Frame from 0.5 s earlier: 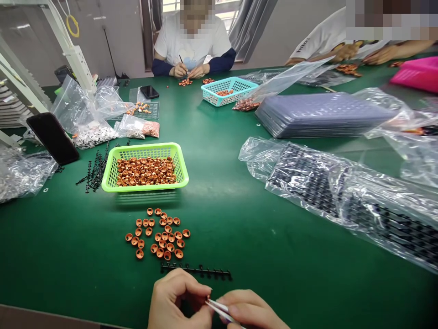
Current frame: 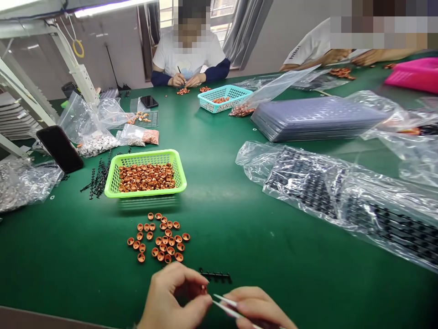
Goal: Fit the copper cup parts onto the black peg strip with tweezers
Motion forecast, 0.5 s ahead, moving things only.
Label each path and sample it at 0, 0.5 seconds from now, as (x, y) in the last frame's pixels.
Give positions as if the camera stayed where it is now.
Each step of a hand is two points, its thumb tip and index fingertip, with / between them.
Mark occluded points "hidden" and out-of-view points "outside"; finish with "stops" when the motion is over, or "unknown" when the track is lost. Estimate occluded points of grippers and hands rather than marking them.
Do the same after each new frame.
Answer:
left hand: (203, 294)/(208, 286) (149, 210)/(155, 211)

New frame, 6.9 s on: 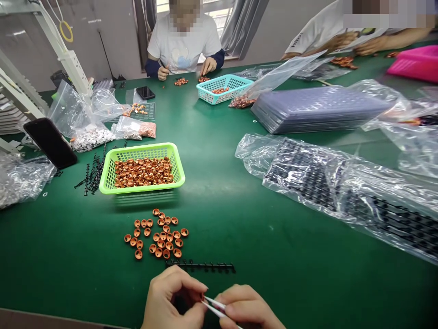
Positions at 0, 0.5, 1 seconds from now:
left hand: (198, 302)/(207, 294) (182, 264)/(188, 261) (151, 208)/(158, 207)

